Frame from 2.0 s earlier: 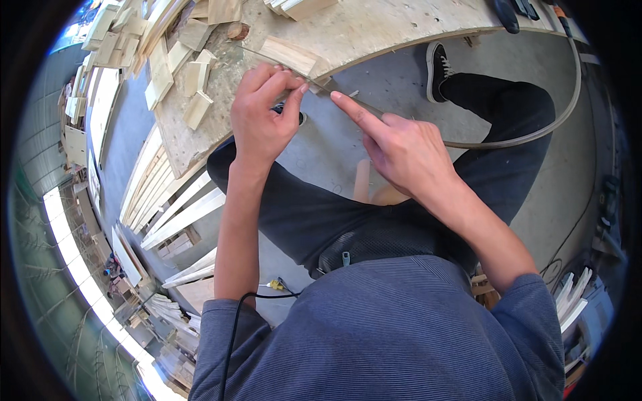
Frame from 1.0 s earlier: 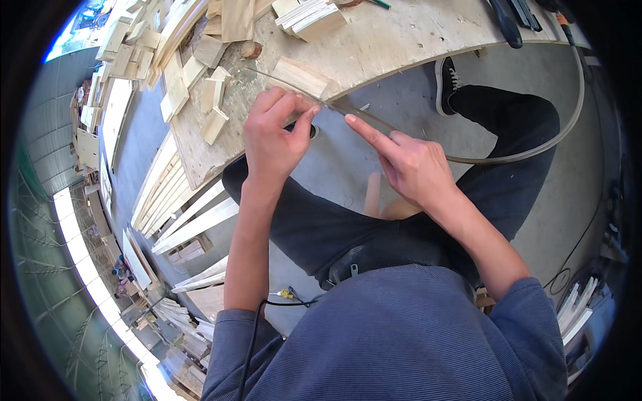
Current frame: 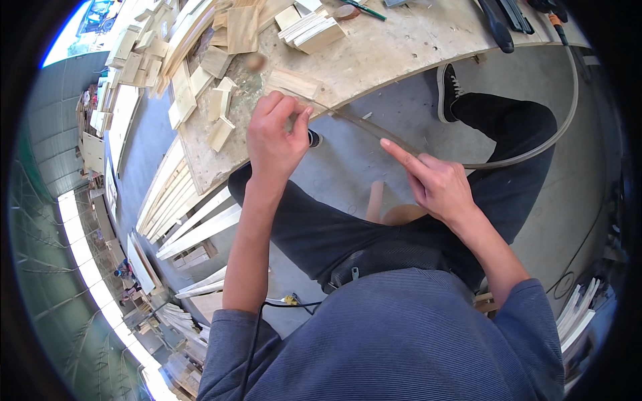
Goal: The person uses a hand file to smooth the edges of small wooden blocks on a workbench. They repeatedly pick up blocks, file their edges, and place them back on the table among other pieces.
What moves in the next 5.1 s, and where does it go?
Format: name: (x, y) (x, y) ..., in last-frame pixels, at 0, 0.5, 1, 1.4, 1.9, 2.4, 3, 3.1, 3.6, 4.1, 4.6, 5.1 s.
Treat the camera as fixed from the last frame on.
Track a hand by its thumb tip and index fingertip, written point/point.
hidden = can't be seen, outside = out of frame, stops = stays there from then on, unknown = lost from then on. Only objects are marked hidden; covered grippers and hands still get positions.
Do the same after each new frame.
small rectangular wooden block: (295, 86) (297, 91) (312, 94) (314, 93) (316, 96) (316, 93) (314, 93) (314, 93) (314, 91) (306, 88) (303, 86) (319, 96)
thin hand file/saw with dark handle: (367, 132) (373, 136) (371, 146) (373, 149) (367, 143) (366, 139) (334, 118) (362, 136) (355, 129) (326, 111) (345, 122) (373, 155)
left hand: (308, 111)/(300, 114) (308, 113)/(301, 116) (322, 122)/(317, 120) (324, 124)/(322, 121) (325, 124)/(323, 121) (326, 122)/(322, 122) (323, 122)/(320, 121) (324, 121)/(321, 121) (322, 120)/(319, 121) (317, 117)/(313, 118) (313, 113)/(311, 113) (328, 127)/(323, 124)
right hand: (412, 174)/(386, 139) (408, 174)/(381, 141) (407, 186)/(382, 153) (407, 195)/(384, 157) (401, 190)/(375, 149) (400, 182)/(374, 146) (381, 163)/(353, 131) (395, 172)/(369, 141) (391, 168)/(365, 139) (379, 155)/(348, 124) (386, 164)/(361, 134) (405, 193)/(382, 163)

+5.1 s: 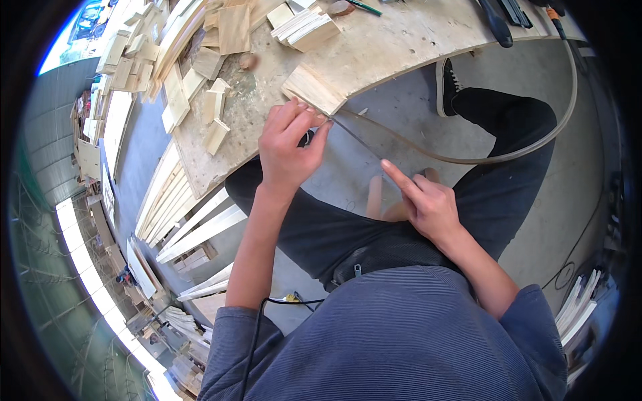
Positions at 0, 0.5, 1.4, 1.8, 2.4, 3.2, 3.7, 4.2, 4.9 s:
small rectangular wooden block: (314, 92) (305, 83) (276, 67) (277, 68) (267, 68) (295, 78) (307, 89) (297, 112) (278, 121)
thin hand file/saw with dark handle: (371, 151) (367, 133) (287, 82) (275, 87) (261, 83) (336, 89) (346, 102) (370, 9) outside
left hand: (325, 124)/(319, 121) (319, 116)/(315, 111) (263, 77)/(258, 75) (262, 76)/(258, 75) (262, 77)/(257, 78) (286, 93)/(279, 80) (308, 94)/(292, 85) (280, 109)/(284, 111) (284, 142)/(263, 132)
right hand: (405, 188)/(381, 158) (401, 176)/(377, 144) (354, 126)/(309, 86) (341, 125)/(304, 90) (321, 109)/(293, 80) (371, 138)/(353, 92) (373, 141)/(362, 104) (405, 43)/(392, 20) (390, 18)/outside

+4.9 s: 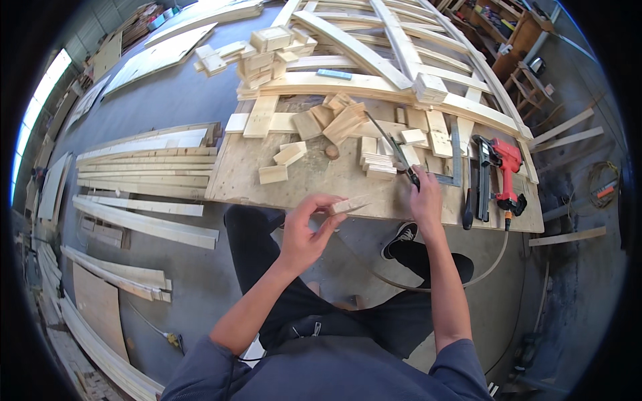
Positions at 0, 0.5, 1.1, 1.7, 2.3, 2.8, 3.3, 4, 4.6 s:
small rectangular wooden block: (348, 206) (356, 209) (356, 232) (356, 265) (353, 270) (360, 241) (346, 269) (332, 281) (328, 285)
left hand: (340, 218)/(336, 205) (341, 224)/(344, 216) (336, 215)/(342, 223) (353, 241)/(363, 252) (344, 242)/(364, 250) (344, 237)/(344, 239) (342, 225)/(335, 237) (346, 225)/(335, 249) (352, 240)/(337, 251)
right hand: (413, 187)/(415, 167) (385, 224)/(390, 189) (369, 240)/(363, 230) (368, 240)/(352, 250) (371, 241)/(345, 249) (382, 235)/(366, 239) (343, 262)/(354, 279) (338, 270)/(347, 300) (322, 284)/(337, 298)

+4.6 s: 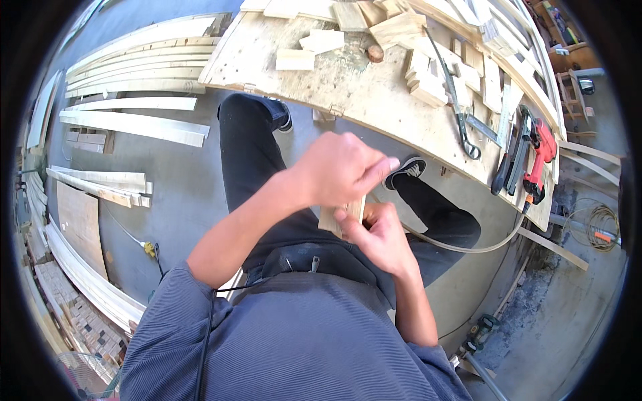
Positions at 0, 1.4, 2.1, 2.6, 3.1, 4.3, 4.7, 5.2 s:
small rectangular wooden block: (343, 214) (362, 184) (374, 195) (373, 132) (375, 105) (381, 121) (380, 117) (382, 116)
thin hand file/saw with dark handle: (452, 94) (452, 94) (452, 94) (452, 94) (452, 94) (412, 162) (408, 165) (408, 174)
left hand: (389, 164)/(363, 172) (384, 133)/(364, 162) (392, 147)/(378, 168) (367, 132)/(367, 113) (363, 106)/(359, 94) (381, 143)/(377, 128) stops
right hand: (337, 210)/(348, 230) (334, 199)/(346, 203) (342, 204)/(355, 205) (413, 148)/(429, 145) (462, 135)/(469, 131) (406, 183)/(413, 169) (405, 184)/(406, 186) (404, 192)/(405, 204)

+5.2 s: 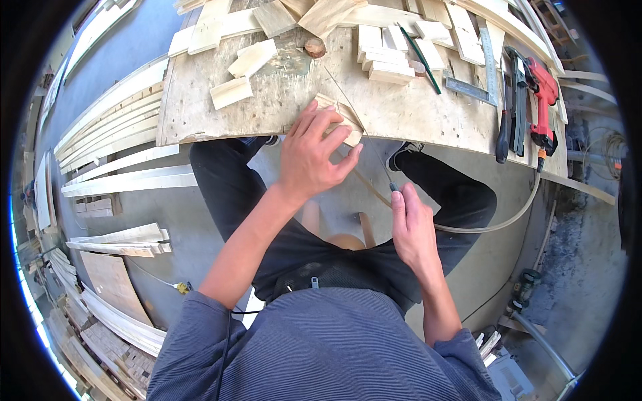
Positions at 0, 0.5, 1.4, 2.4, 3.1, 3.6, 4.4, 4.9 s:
small rectangular wooden block: (341, 118) (339, 117) (350, 116) (352, 92) (363, 96) (360, 89) (342, 106) (346, 113)
thin hand file/saw with dark handle: (387, 175) (381, 162) (400, 165) (393, 146) (383, 136) (386, 125) (349, 102) (356, 131)
left hand: (356, 145)/(347, 132) (355, 143)/(349, 130) (334, 148)/(325, 121) (348, 101)/(342, 89) (355, 103)/(351, 102) (349, 94)/(341, 94) (339, 81)/(334, 80) (347, 127)/(346, 117)
right hand: (393, 191)/(399, 202) (388, 175)/(388, 196) (397, 183)/(400, 190) (380, 160)/(388, 129) (394, 174)/(386, 134) (384, 160)/(382, 122) (361, 147)/(364, 109) (368, 169)/(369, 130)

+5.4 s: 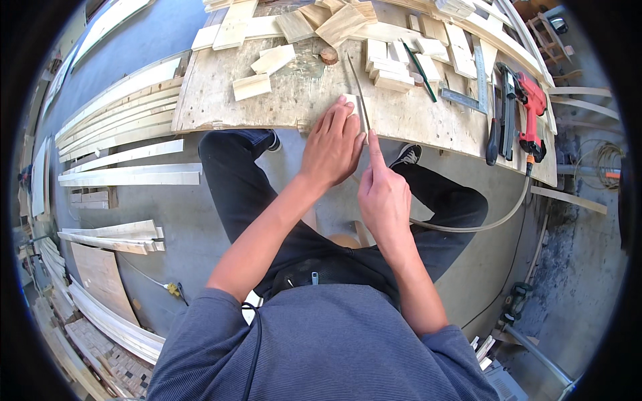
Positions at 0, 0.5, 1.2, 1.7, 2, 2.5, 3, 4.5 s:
small rectangular wooden block: (353, 113) (358, 119) (358, 120) (358, 118) (359, 120) (368, 119) (363, 119) (360, 119)
thin hand file/saw with dark handle: (368, 122) (371, 135) (380, 164) (376, 148) (380, 167) (382, 137) (379, 141) (376, 144)
left hand: (359, 135)/(355, 118) (348, 145)/(350, 119) (350, 143)/(351, 117) (348, 145)/(353, 114) (348, 146)/(353, 116) (361, 147)/(362, 120) (354, 145)/(356, 119) (353, 146)/(355, 119)
right hand: (369, 174)/(374, 134) (369, 189)/(376, 144) (380, 217)/(385, 172) (377, 202)/(381, 159) (378, 219)/(383, 174) (385, 192)/(388, 149) (387, 198)/(386, 154) (386, 201)/(386, 157)

